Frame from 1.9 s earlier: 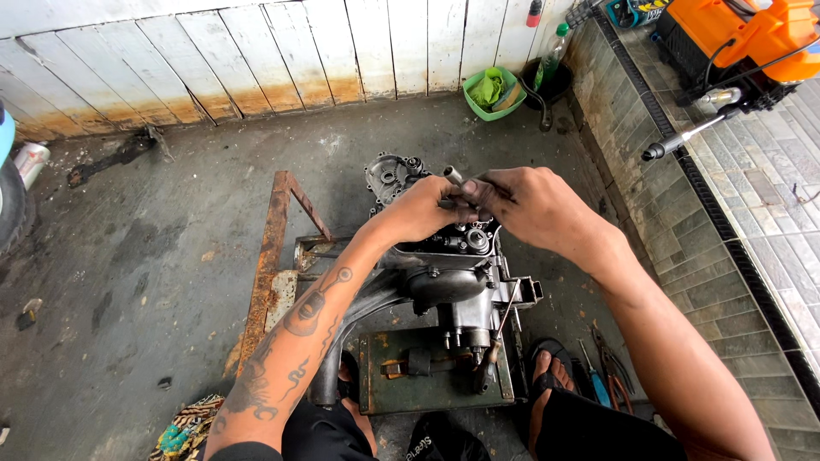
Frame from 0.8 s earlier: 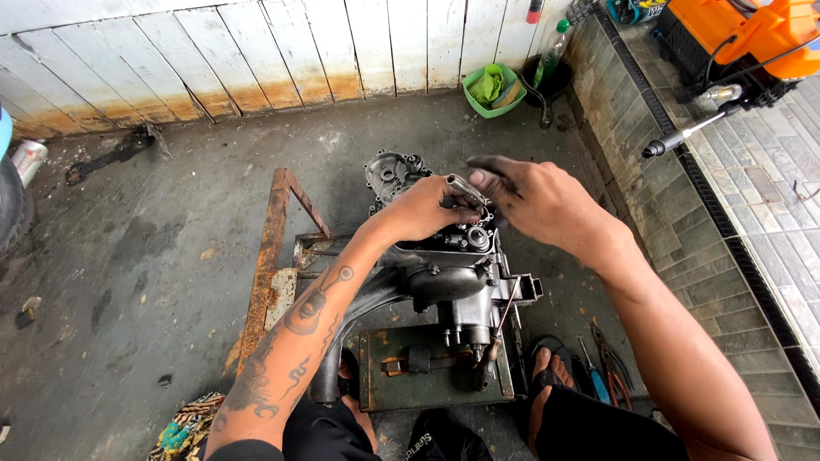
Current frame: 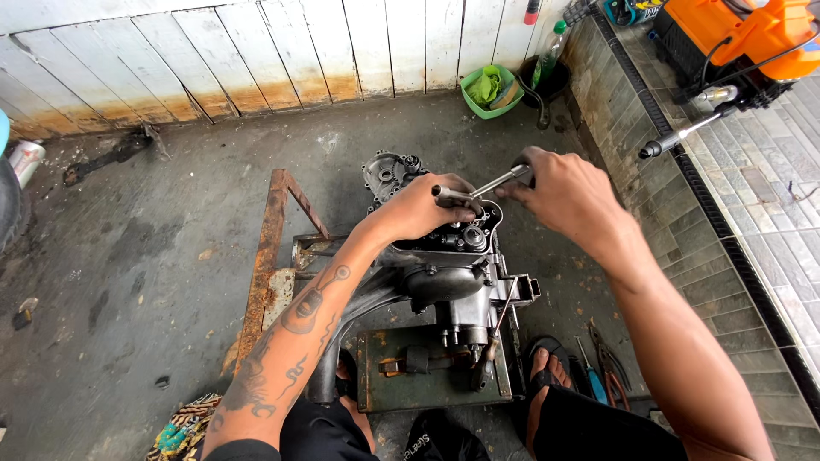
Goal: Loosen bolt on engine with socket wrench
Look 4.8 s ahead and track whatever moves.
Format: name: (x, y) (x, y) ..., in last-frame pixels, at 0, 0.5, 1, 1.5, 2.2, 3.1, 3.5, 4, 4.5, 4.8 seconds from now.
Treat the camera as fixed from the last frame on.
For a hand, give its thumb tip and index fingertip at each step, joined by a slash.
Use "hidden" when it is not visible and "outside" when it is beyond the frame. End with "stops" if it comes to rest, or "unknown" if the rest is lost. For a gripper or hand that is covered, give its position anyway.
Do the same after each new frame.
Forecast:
left hand: (479, 223)/(478, 209) (481, 218)/(476, 208) (479, 219)/(481, 215) (473, 218)/(469, 208) (479, 217)/(473, 209) (475, 197)/(489, 181) (493, 217)/(520, 199) (482, 221)/(487, 205) (475, 229)/(483, 211) (470, 223)/(471, 219)
right hand: (505, 194)/(524, 179) (503, 184)/(537, 189) (484, 160)/(495, 164) (481, 233)/(493, 231) (499, 221)/(526, 231) (530, 197)/(529, 196) (494, 157)/(495, 153) (483, 206)/(484, 173) (487, 181)/(488, 158) (459, 197)/(489, 213)

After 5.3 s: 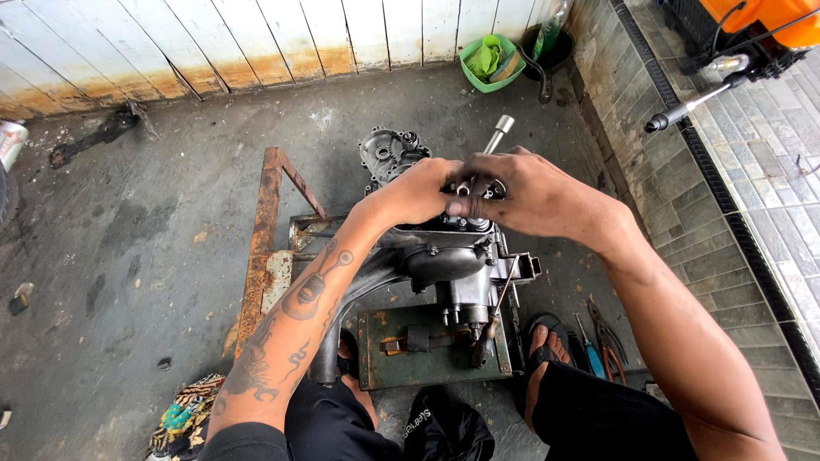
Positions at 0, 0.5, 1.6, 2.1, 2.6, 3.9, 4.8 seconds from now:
left hand: (475, 201)/(474, 198) (474, 196)/(487, 188) (465, 160)/(479, 146) (462, 156)/(488, 176) (473, 200)/(482, 195) stops
right hand: (448, 208)/(462, 191) (471, 211)/(474, 183) (511, 188)/(479, 168) (499, 151)/(519, 162) (452, 176)/(492, 146) (515, 183)/(534, 199) (496, 166)/(513, 189)

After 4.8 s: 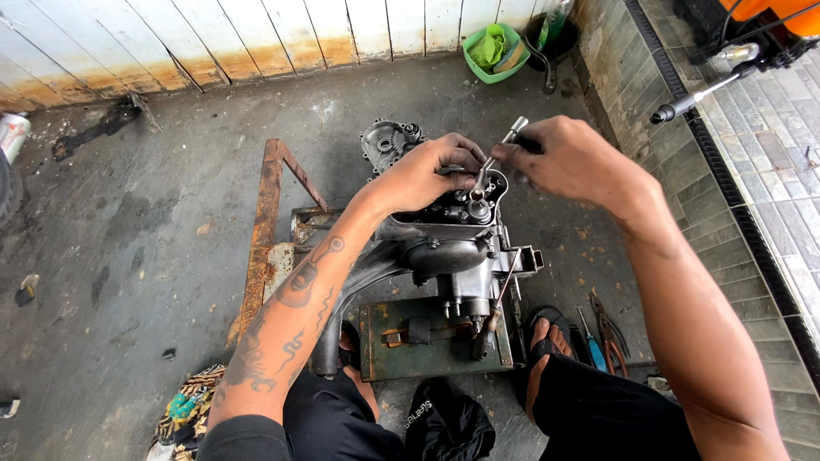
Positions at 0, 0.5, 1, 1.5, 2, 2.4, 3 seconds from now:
right hand: (498, 156)/(516, 179) (510, 130)/(538, 110) (506, 156)/(524, 159) (509, 166)/(508, 166) (515, 141)/(518, 118) (506, 136)/(519, 85) (508, 139)/(516, 108)

